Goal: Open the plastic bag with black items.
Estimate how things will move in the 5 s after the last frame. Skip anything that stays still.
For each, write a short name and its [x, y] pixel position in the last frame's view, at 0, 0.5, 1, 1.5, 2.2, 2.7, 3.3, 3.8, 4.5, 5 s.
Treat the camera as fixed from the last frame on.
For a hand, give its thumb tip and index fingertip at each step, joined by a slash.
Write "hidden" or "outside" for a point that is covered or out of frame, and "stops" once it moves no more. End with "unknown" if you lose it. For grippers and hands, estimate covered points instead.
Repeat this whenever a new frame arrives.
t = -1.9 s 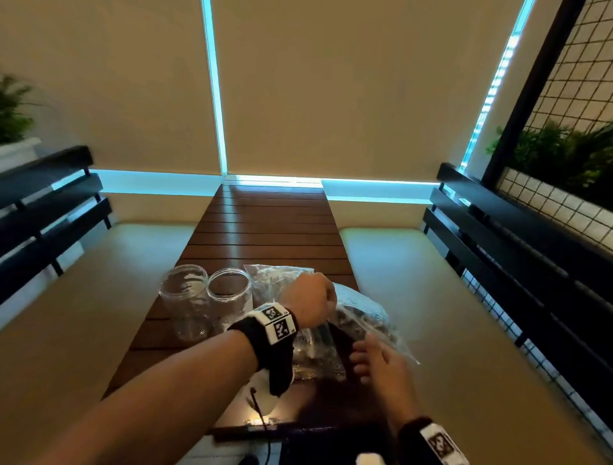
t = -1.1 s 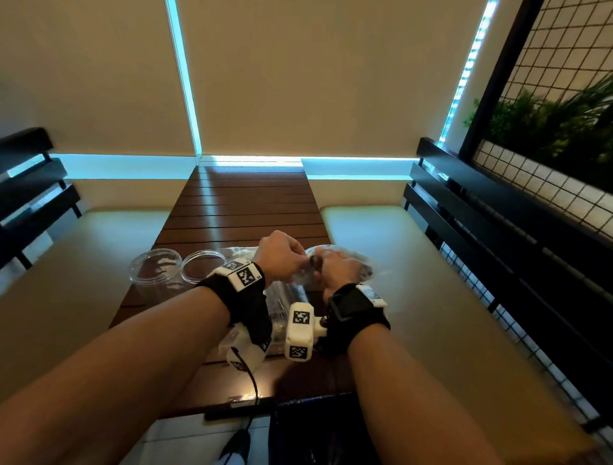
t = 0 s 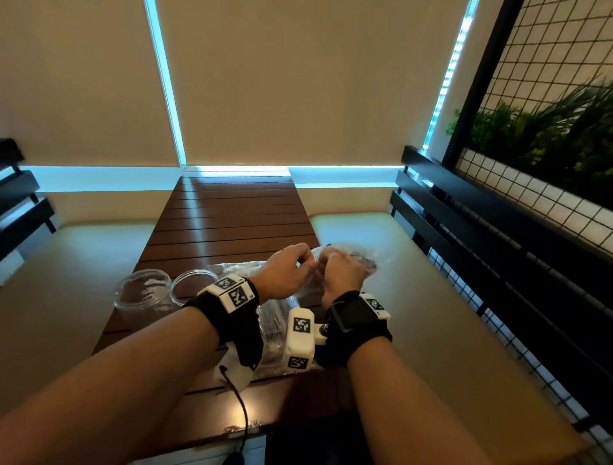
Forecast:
clear zip bag of black straws: [347, 265] [306, 269] [294, 270] [306, 280] [218, 273] [153, 384] [168, 406] [173, 400] [185, 393] [171, 396]
left hand: [313, 262]/[307, 271] [309, 243]/[302, 251] [287, 252]/[287, 263] [284, 241]/[285, 247] [205, 154]/[226, 177] [167, 311]/[161, 327] [160, 426]/[181, 341] [168, 416]/[182, 342] [176, 397]/[173, 350] [179, 392]/[177, 353]
right hand: [324, 259]/[319, 256] [294, 253]/[311, 239] [298, 257]/[296, 256] [303, 248]/[301, 251] [222, 225]/[247, 231] [163, 363]/[177, 338] [186, 374]/[182, 360] [198, 393]/[195, 373] [215, 336]/[220, 341] [196, 319]/[199, 326]

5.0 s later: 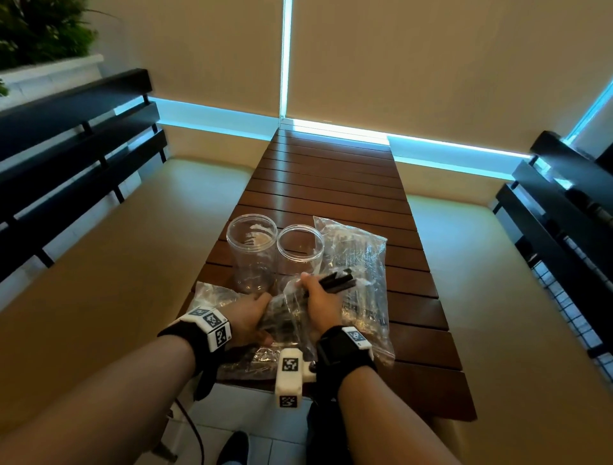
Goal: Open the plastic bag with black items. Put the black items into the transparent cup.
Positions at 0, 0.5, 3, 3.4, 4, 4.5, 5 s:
bunch of wrapped black straws: [311, 290] [389, 205] [299, 246] stops
bunch of wrapped black straws: hidden hidden hidden hidden [335, 316] [322, 324] [397, 273]
left hand: [272, 340]/[272, 302] [287, 349]/[272, 314] [258, 373]/[276, 305] [263, 363]/[266, 316] [263, 364]/[265, 325] [264, 364]/[259, 329] [261, 361]/[256, 331]
right hand: [301, 276]/[300, 284] [390, 160]/[396, 174] [290, 344]/[291, 338] [290, 354]/[287, 334] [351, 318]/[354, 314] [330, 340]/[335, 331] [420, 291]/[417, 285]

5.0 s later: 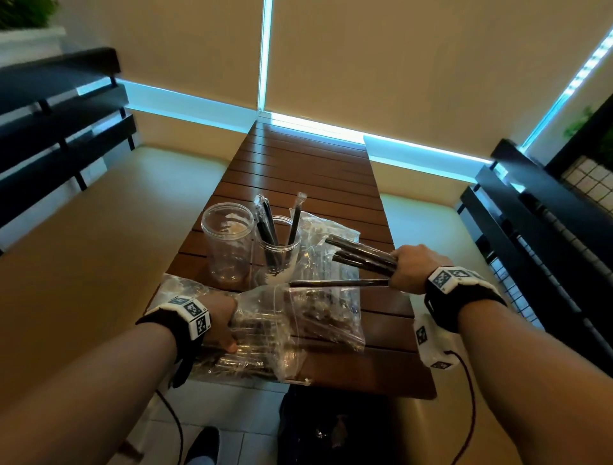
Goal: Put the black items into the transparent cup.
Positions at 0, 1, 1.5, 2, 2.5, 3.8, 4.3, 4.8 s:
clear zip bag of black straws: [244, 334] [234, 344] [234, 344] [234, 344] [234, 344] [234, 344] [240, 339] [234, 340]
bunch of wrapped black straws: [369, 262] [264, 177] [264, 160] [266, 163] [283, 163] hidden hidden hidden
left hand: [236, 348]/[230, 319] [301, 183]/[291, 176] [302, 177]/[292, 179] [301, 181]/[288, 183] [297, 178]/[298, 180] [277, 231]/[273, 225] [232, 343]/[250, 293] [231, 343]/[245, 300]
right hand: [389, 279]/[386, 273] [264, 248]/[279, 212] [273, 242]/[276, 232] [270, 249]/[279, 243] [274, 176]/[303, 129] [320, 217]/[318, 219] [252, 331]/[252, 325] [256, 335]/[256, 322]

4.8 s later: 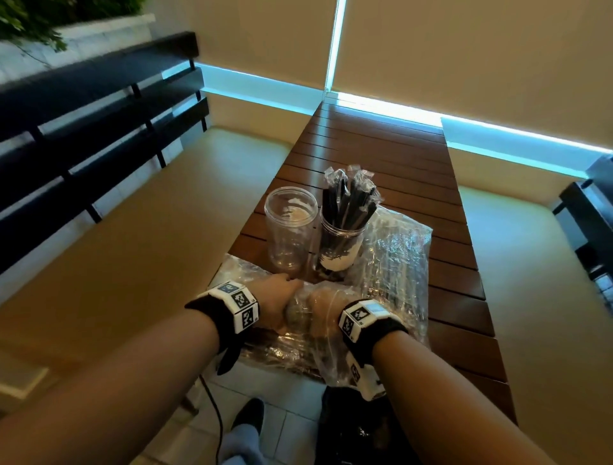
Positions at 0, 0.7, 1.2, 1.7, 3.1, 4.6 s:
bunch of wrapped black straws: hidden [341, 302] [422, 260] [369, 180] [338, 160] hidden
left hand: [285, 333]/[301, 291] [287, 326]/[293, 302] [283, 324]/[282, 303] [413, 205]/[401, 195] [373, 157]/[356, 160] [374, 184]/[371, 168]
right hand: [311, 328]/[311, 314] [357, 314]/[362, 308] [466, 290]/[463, 287] [392, 230]/[397, 215] [327, 236]/[348, 198] [327, 229]/[352, 198]

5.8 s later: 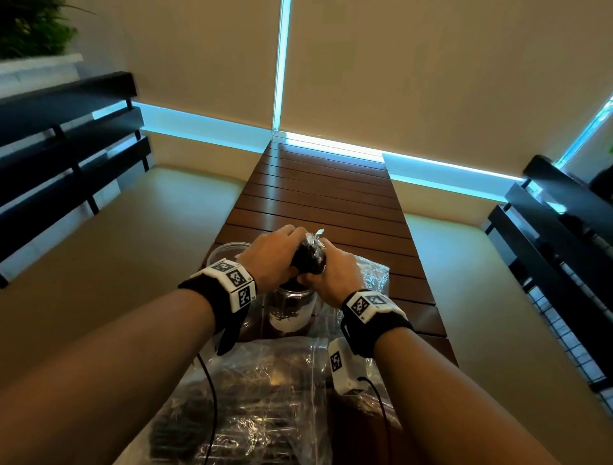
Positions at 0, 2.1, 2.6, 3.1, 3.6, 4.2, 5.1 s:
clear zip bag of black straws: [244, 407] [250, 412] [254, 393] [265, 400] [241, 411] stops
bunch of wrapped black straws: hidden hidden [309, 356] [391, 218] [274, 215] [302, 190] [294, 209]
left hand: [301, 270]/[306, 239] [241, 416]/[263, 353] [243, 374]/[256, 335] [291, 375]/[275, 343] [310, 174]/[301, 203] [359, 177]/[330, 200] [331, 208]/[308, 225]
right hand: [301, 277]/[310, 254] [271, 422]/[267, 403] [324, 373]/[333, 360] [435, 264]/[438, 260] [270, 274]/[292, 239] [293, 281]/[298, 270] [272, 298]/[300, 250]

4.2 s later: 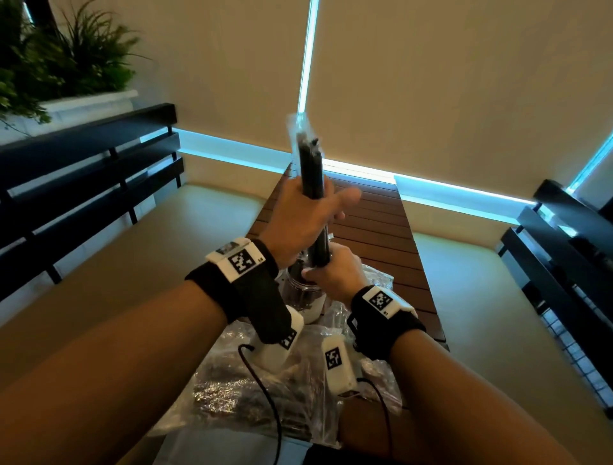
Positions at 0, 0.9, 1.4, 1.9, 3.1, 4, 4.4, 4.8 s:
clear zip bag of black straws: [254, 388] [254, 388] [254, 388] [254, 388] [266, 384] [273, 372] [278, 367] [280, 368]
bunch of wrapped black straws: [314, 199] [308, 215] [312, 245] hidden hidden hidden hidden hidden
bunch of wrapped black straws: hidden hidden hidden hidden hidden hidden [328, 341] [394, 251]
left hand: [354, 189]/[333, 205] [337, 216]/[319, 227] [333, 265]/[312, 238] [314, 263]/[321, 239] [242, 407]/[268, 344] [256, 392]/[267, 340] [262, 382]/[260, 333] [267, 386]/[258, 355]
right hand: [305, 273]/[310, 265] [287, 289]/[312, 252] [293, 291]/[317, 261] [293, 290]/[318, 256] [288, 409]/[283, 397] [299, 385]/[300, 377] [341, 353]/[350, 350] [420, 282]/[430, 290]

